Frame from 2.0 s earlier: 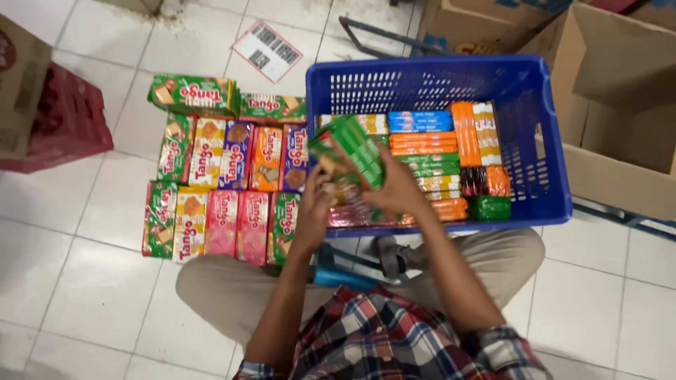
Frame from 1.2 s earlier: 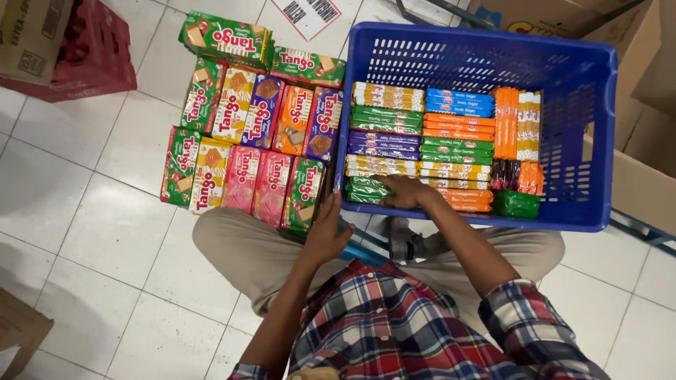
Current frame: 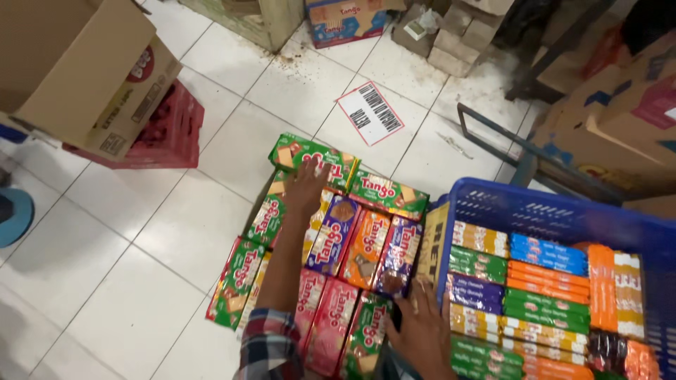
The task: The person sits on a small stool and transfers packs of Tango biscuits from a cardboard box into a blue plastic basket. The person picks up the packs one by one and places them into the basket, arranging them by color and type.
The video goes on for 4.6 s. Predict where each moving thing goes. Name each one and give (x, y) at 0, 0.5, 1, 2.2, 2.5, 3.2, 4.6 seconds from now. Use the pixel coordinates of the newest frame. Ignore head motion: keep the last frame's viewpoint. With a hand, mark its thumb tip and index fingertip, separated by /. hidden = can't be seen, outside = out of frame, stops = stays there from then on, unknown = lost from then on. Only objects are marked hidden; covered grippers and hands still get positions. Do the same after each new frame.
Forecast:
green Tango wafer packs: (314, 161) (312, 171) (356, 287) (467, 340) (480, 350) stops
left hand: (304, 190)/(327, 163) (322, 185)/(336, 150) (369, 307)/(305, 253) outside/(421, 356) (396, 367)/(392, 345) (375, 377)/(354, 341) outside/(357, 337)
right hand: (386, 317)/(395, 297) (385, 320)/(396, 297) (385, 326)/(397, 297) (454, 352)/(449, 307) (462, 350)/(456, 315) outside outside

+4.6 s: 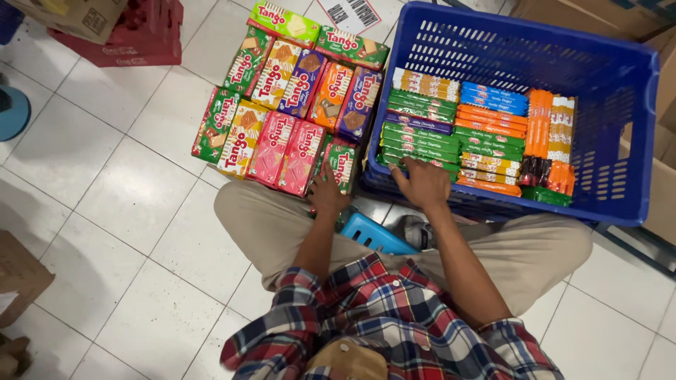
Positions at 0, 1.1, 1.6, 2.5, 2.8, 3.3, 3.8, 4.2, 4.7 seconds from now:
green Tango wafer packs: (338, 167) (451, 85) (421, 114) stops
left hand: (350, 199)/(325, 163) (407, 171)/(395, 140) (413, 166)/(397, 136) (313, 182)/(289, 158) (312, 178)/(293, 154) (316, 180)/(292, 152) (315, 176)/(292, 147) (320, 181)/(291, 151) (326, 171)/(288, 145)
right hand: (393, 171)/(402, 168) (453, 120)/(464, 81) (407, 128)/(410, 102) (355, 168)/(363, 141) (354, 173)/(363, 140) (351, 174)/(362, 138) (352, 176)/(361, 139) (352, 177)/(361, 139) (356, 172)/(370, 141)

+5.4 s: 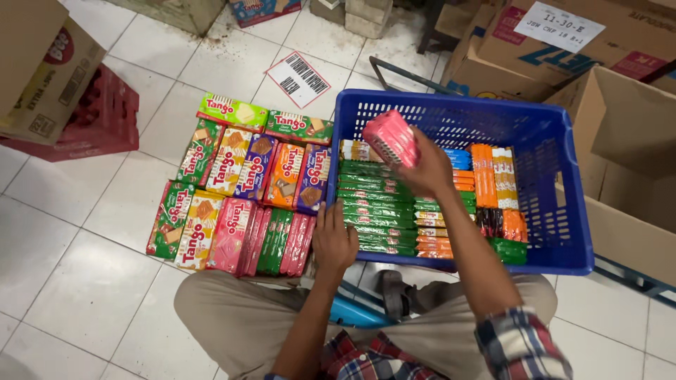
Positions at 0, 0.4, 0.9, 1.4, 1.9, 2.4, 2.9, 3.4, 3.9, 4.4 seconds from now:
pink Tango wafer packs: (392, 140) (373, 166) stops
pink Tango wafer packs: (230, 235) (230, 235) (230, 235) (230, 235) (238, 224) (241, 232) (302, 217) (401, 132) (374, 141) (375, 140)
left hand: (349, 227)/(342, 201) (352, 229)/(344, 206) (353, 227)/(342, 204) (273, 235)/(258, 218) (255, 250)/(223, 224) (259, 245)/(220, 226) (299, 243)/(276, 208) (352, 229)/(342, 199) (354, 222)/(343, 201) (348, 225)/(343, 203)
right hand: (391, 176)/(405, 128) (365, 178)/(359, 152) (348, 182)/(350, 161) (297, 251)/(303, 228) (291, 250)/(303, 225) (288, 253)/(303, 227) (297, 243)/(327, 193) (402, 158)/(424, 116) (366, 151)/(365, 130) (353, 153)/(353, 141)

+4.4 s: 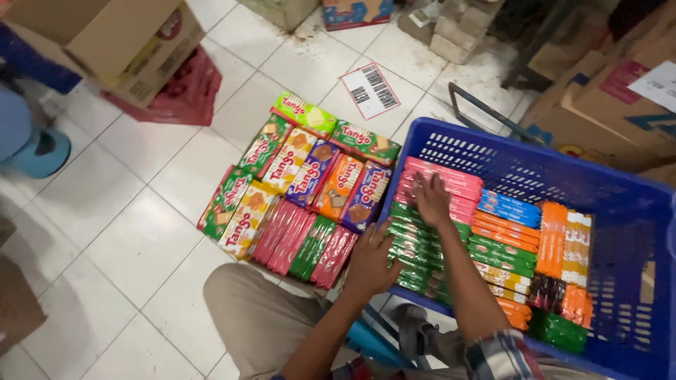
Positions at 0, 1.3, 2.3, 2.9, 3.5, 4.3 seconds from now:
yellow Tango wafer packs: (246, 220) (256, 213) (374, 259) (436, 227) (431, 245) (431, 245)
left hand: (395, 261)/(394, 237) (274, 233)/(248, 204) (367, 271)/(355, 223) (331, 291)/(328, 272) (245, 209)/(220, 194) (233, 224)/(199, 193)
right hand: (415, 185)/(417, 172) (329, 268)/(346, 249) (356, 283)/(403, 229) (430, 228)/(452, 214) (321, 264)/(329, 244) (317, 263)/(330, 240)

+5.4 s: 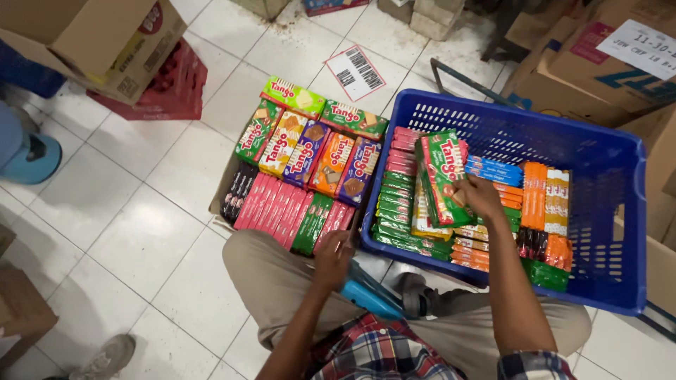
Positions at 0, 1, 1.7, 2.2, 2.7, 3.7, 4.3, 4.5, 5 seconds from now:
purple Tango wafer packs: (359, 171) (346, 207) (336, 223) (462, 216) (490, 216) (479, 227) stops
orange Tango wafer packs: (332, 164) (332, 164) (332, 164) (332, 164) (332, 164) (338, 157) (337, 174) (336, 183) (400, 195)
left hand: (350, 245)/(351, 235) (336, 236)/(333, 230) (348, 240)/(323, 203) (404, 252)/(405, 220) (406, 264)/(406, 242) (345, 180)/(331, 157) (350, 195)/(323, 170) (351, 198)/(328, 178) (389, 235)/(369, 197)
right hand: (452, 183)/(452, 186) (357, 242)/(379, 240) (360, 244)/(374, 225) (469, 227)/(498, 195) (489, 213)/(506, 199) (358, 226)/(373, 219) (357, 227)/(370, 213) (353, 224)/(369, 212) (396, 236)/(425, 189)

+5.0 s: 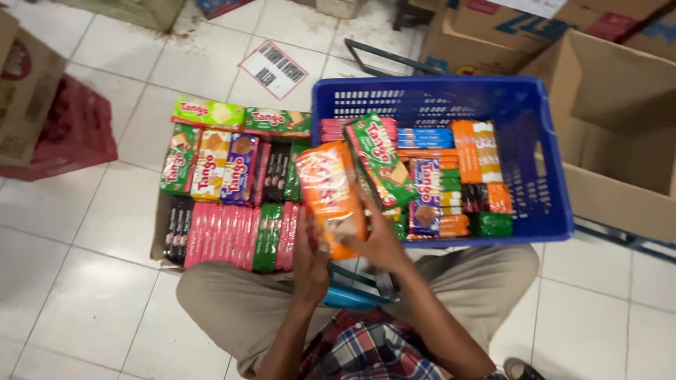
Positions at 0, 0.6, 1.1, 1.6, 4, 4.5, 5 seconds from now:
orange Tango wafer packs: (332, 198) (441, 181) (419, 187) (419, 187) hidden hidden hidden
purple Tango wafer packs: (240, 168) (240, 168) (240, 168) (237, 161) (429, 179) stops
left hand: (330, 243)/(303, 208) (346, 258)/(343, 237) (334, 249)/(329, 239) (258, 189)/(233, 174) unknown
right hand: (339, 241)/(356, 185) (446, 192)/(458, 165) (440, 187)/(450, 173) (292, 236)/(290, 228) (430, 194)/(439, 175) (456, 186)/(467, 182) (312, 217)/(313, 211)

